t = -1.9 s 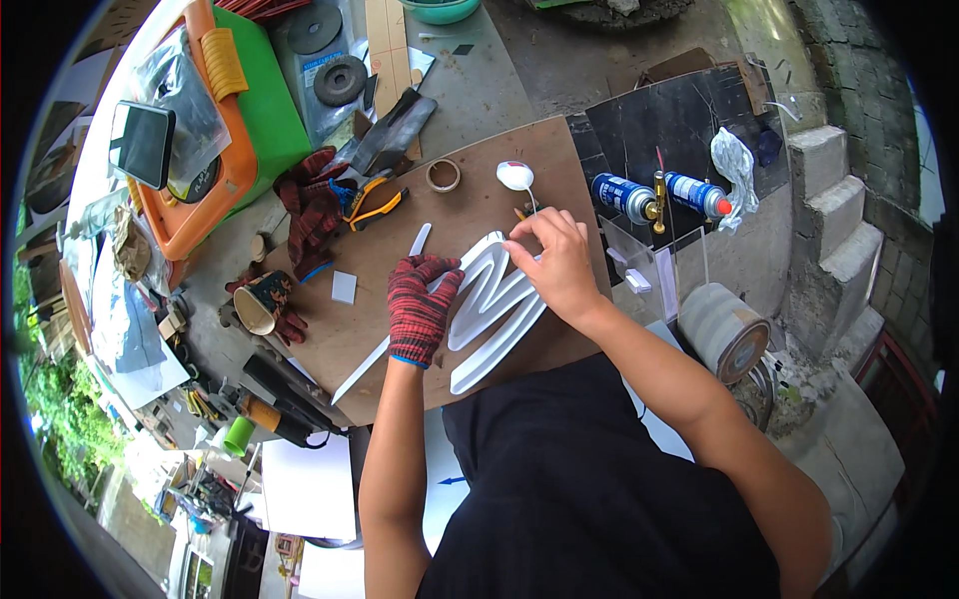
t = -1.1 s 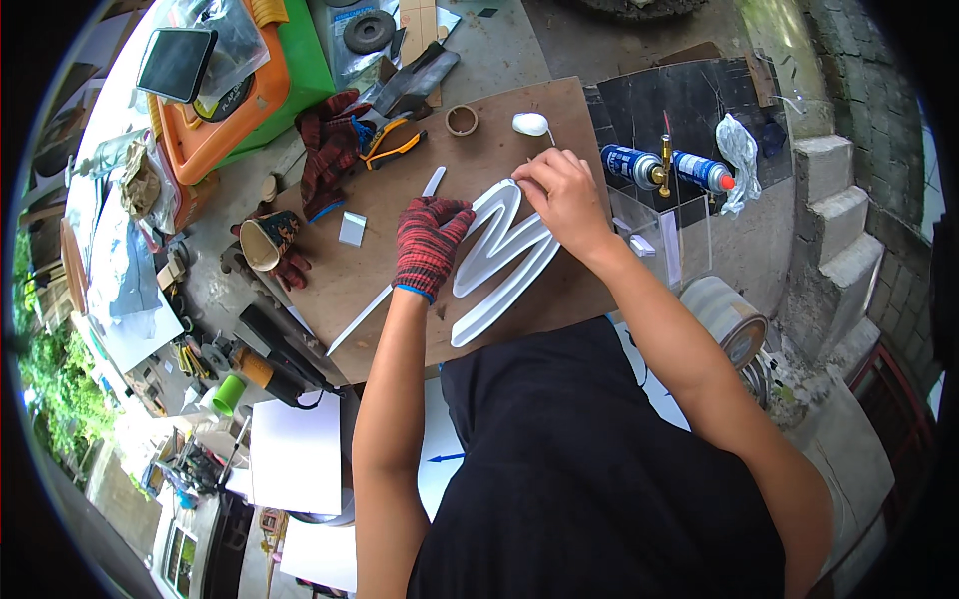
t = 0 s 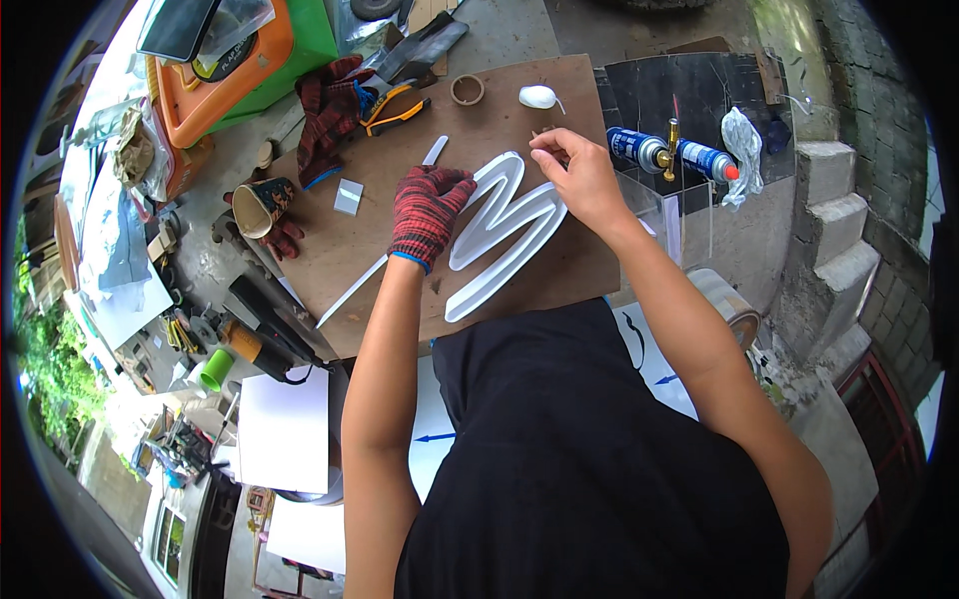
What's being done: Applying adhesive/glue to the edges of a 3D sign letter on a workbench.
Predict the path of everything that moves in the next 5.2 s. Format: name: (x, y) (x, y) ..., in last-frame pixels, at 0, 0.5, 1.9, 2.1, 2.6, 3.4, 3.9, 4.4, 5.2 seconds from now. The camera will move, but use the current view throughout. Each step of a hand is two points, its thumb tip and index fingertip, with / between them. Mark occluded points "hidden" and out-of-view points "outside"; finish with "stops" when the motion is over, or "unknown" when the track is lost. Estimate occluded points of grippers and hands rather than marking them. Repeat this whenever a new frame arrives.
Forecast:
white 3D sign letter with edge strip: (501, 225) (487, 230) (493, 217) (499, 208) stops
small white glue bottle: (536, 97) (536, 97) (536, 97) (536, 97) (536, 97) (536, 102) (572, 154) (595, 198) (576, 185)
left hand: (468, 184)/(461, 176) (469, 177)/(461, 170) (472, 224)/(461, 206) (483, 229)/(474, 212) (488, 220)/(480, 206) (488, 225)/(479, 210) (473, 234)/(479, 208) (475, 231)/(483, 203) (472, 223)/(486, 201)
right hand: (536, 153)/(538, 146) (507, 223)/(505, 216) (522, 201)/(515, 194) (562, 155)/(561, 147) (580, 106)/(581, 92) (540, 93)/(546, 67) (573, 147)/(560, 116) (616, 187)/(593, 165) (600, 174)/(573, 155)

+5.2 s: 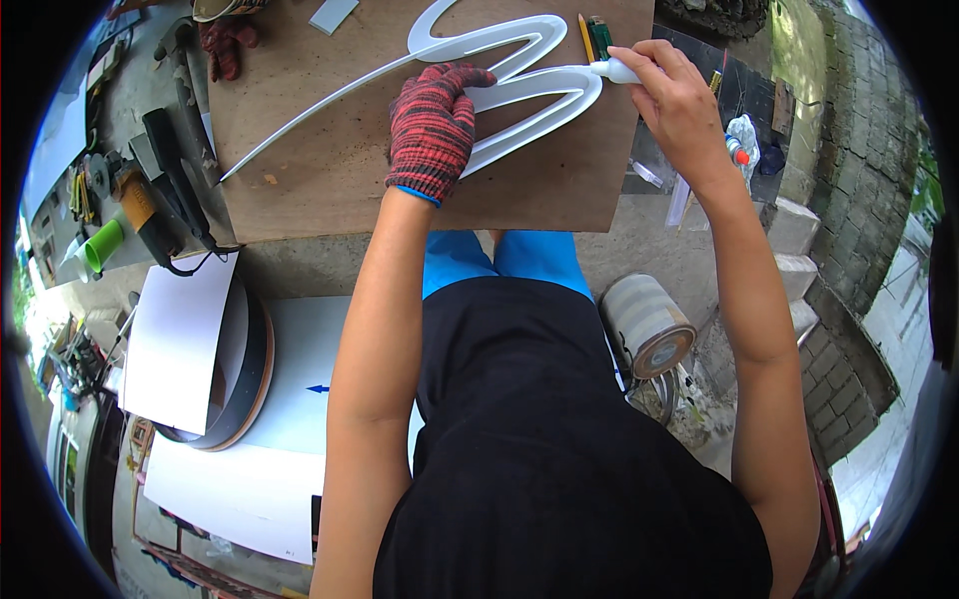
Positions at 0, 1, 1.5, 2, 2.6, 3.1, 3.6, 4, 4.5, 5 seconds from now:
small white glue bottle: (623, 70) (618, 66) (617, 63) (617, 60) (654, 55) (673, 91) (669, 128) (652, 131) stops
right hand: (636, 86)/(618, 51) (631, 80)/(614, 47) (633, 76)/(613, 44) (633, 71)/(612, 41) (656, 73)/(641, 37) (657, 103)/(667, 75) (646, 134)/(661, 109) (629, 141)/(645, 117) stops

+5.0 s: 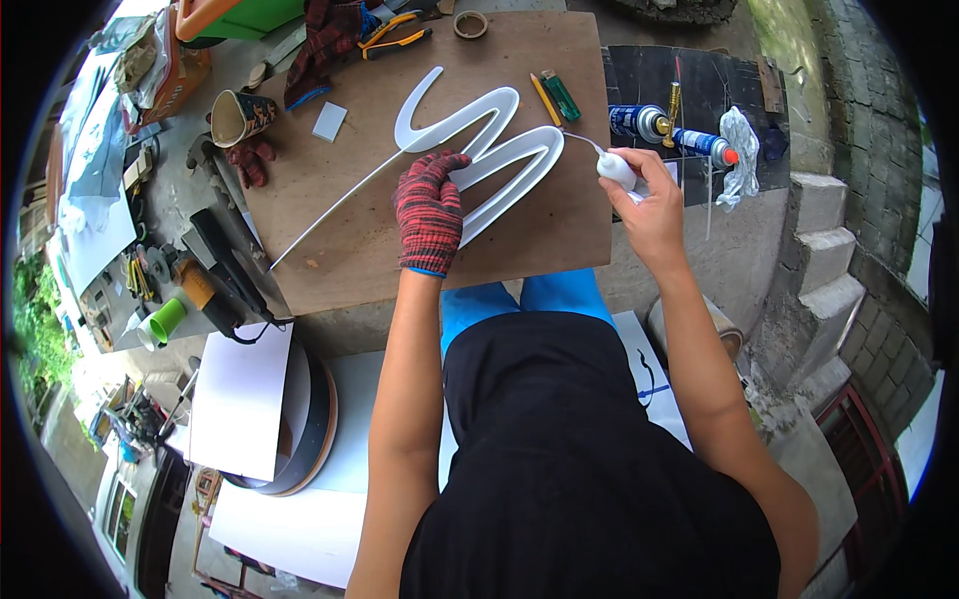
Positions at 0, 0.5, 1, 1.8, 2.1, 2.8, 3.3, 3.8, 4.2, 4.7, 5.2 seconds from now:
small white glue bottle: (616, 169) (615, 171) (603, 172) (582, 173) (475, 188) (424, 167) (432, 156) (440, 145) (441, 140) (449, 136) (451, 134)
left hand: (440, 187)/(461, 161) (450, 183)/(466, 159) (457, 190)/(467, 166) (453, 191)/(453, 164) (473, 224)/(452, 173) (412, 211)/(401, 176) (422, 203)/(409, 166) (429, 188)/(421, 152) (433, 182)/(423, 148) (439, 181)/(430, 143) (444, 177)/(434, 143)

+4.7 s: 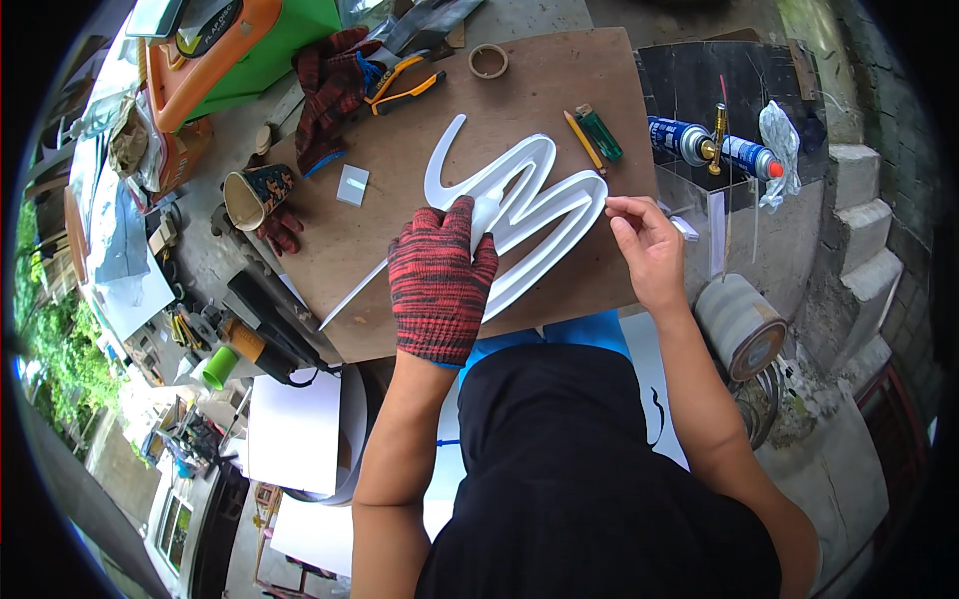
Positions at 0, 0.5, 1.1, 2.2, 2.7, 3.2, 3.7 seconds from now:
small white glue bottle: (484, 216) (486, 213) (443, 250) (377, 172) (369, 164) stops
left hand: (478, 240)/(463, 199) (482, 235)/(467, 198) (446, 267)/(429, 234) (389, 190)/(368, 178) (438, 229)/(437, 201) (478, 193)/(476, 180) (447, 228)/(455, 193)
right hand: (614, 221)/(607, 202) (613, 222)/(607, 204) (613, 209)/(607, 191) (560, 159)/(572, 156) (561, 154)/(572, 151) (556, 146)/(571, 144) (559, 145)/(575, 140)

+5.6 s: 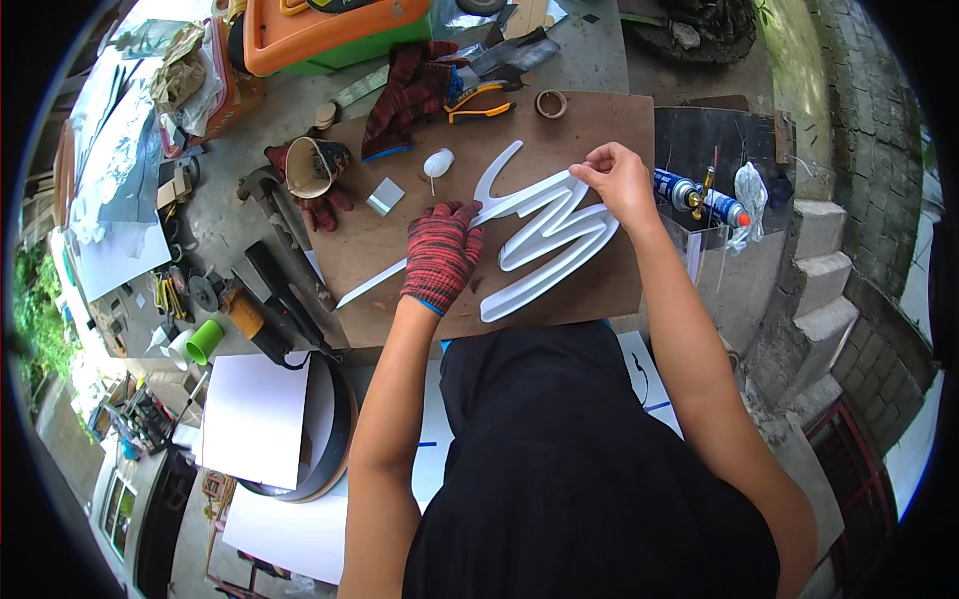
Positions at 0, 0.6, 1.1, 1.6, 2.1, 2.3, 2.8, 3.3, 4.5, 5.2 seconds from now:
left hand: (475, 232)/(477, 205) (431, 293)/(414, 263) (446, 331)/(428, 312) (450, 341)/(435, 330) (463, 353)/(455, 347) (466, 348)/(459, 342) (463, 344)/(456, 338) (462, 341)/(455, 334) (456, 344)/(453, 339) (431, 315)/(428, 303)

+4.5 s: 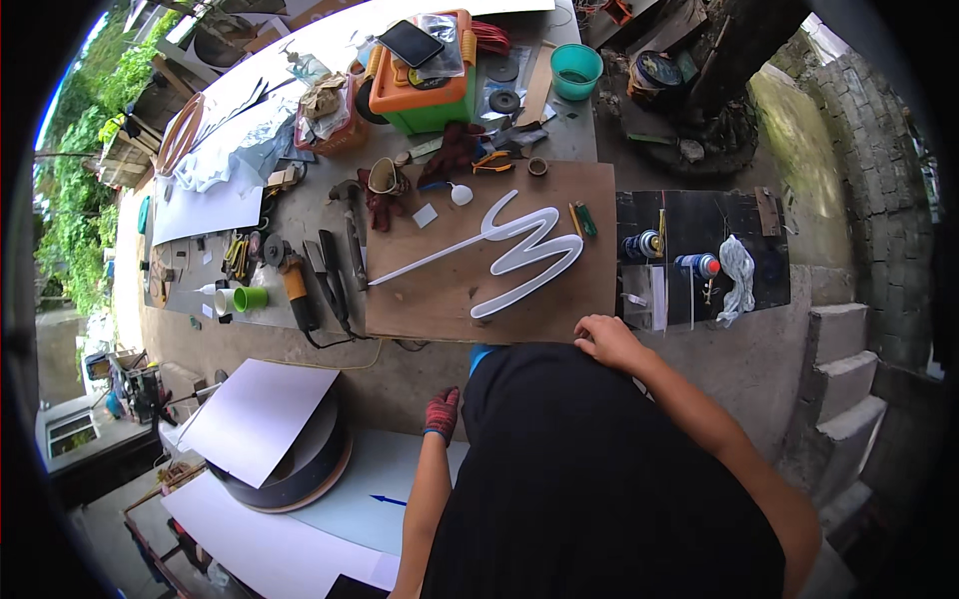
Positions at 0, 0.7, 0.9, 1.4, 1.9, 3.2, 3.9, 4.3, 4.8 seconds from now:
left hand: (456, 388)/(455, 388) (437, 333)/(437, 327) (442, 313)/(444, 310) (446, 276)/(455, 290) (450, 272)/(454, 282) (450, 266)/(460, 280) (476, 301)/(477, 299) (474, 299)/(480, 295) (499, 325)/(516, 318)
right hand: (578, 343)/(580, 334) (565, 220)/(572, 216) (562, 221)/(568, 219) (546, 232)/(547, 227) (546, 231)/(547, 228) (546, 230)/(547, 231) (564, 197)/(565, 197) (571, 268)/(571, 266) (532, 322)/(528, 311)

